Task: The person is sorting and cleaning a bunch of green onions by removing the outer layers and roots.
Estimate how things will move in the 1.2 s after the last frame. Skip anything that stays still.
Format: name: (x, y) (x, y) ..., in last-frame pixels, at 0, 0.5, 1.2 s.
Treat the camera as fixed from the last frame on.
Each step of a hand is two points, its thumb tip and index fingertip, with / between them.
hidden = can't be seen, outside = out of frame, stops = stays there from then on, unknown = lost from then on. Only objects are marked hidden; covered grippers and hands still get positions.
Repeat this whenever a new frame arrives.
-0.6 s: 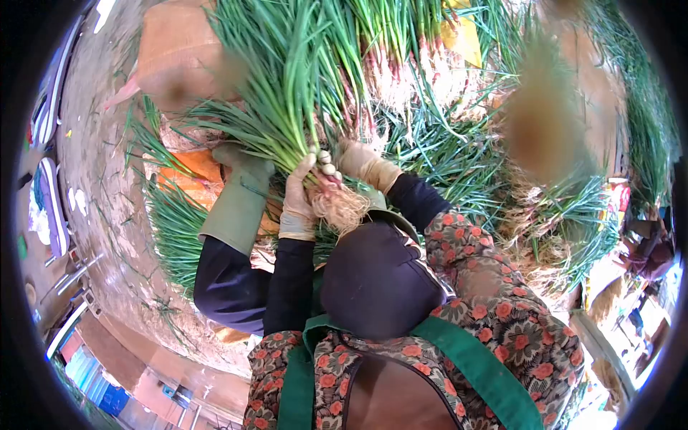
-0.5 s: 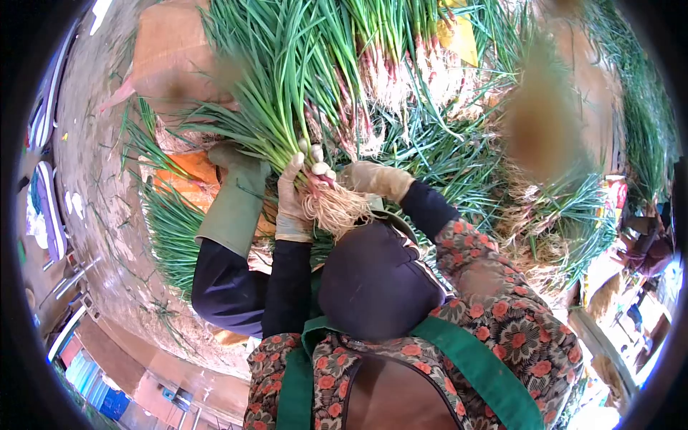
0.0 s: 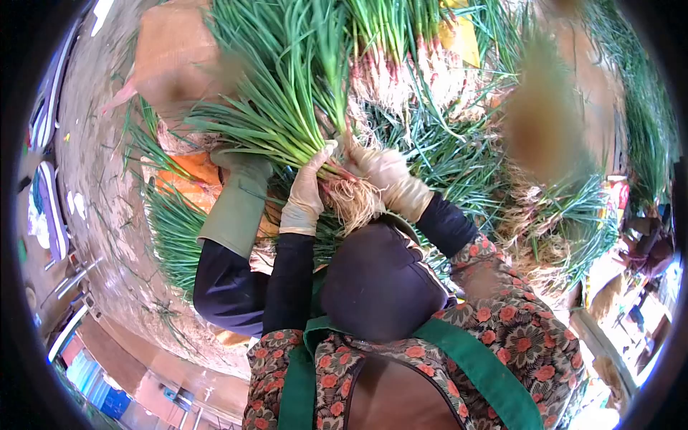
single green onion: (339, 105) (319, 111) hidden
left hand: (326, 150)/(335, 147) (322, 149)/(330, 147) (306, 160)/(314, 162)
right hand: (351, 167)/(349, 144) (326, 112)/(315, 128) (311, 144)/(314, 135)

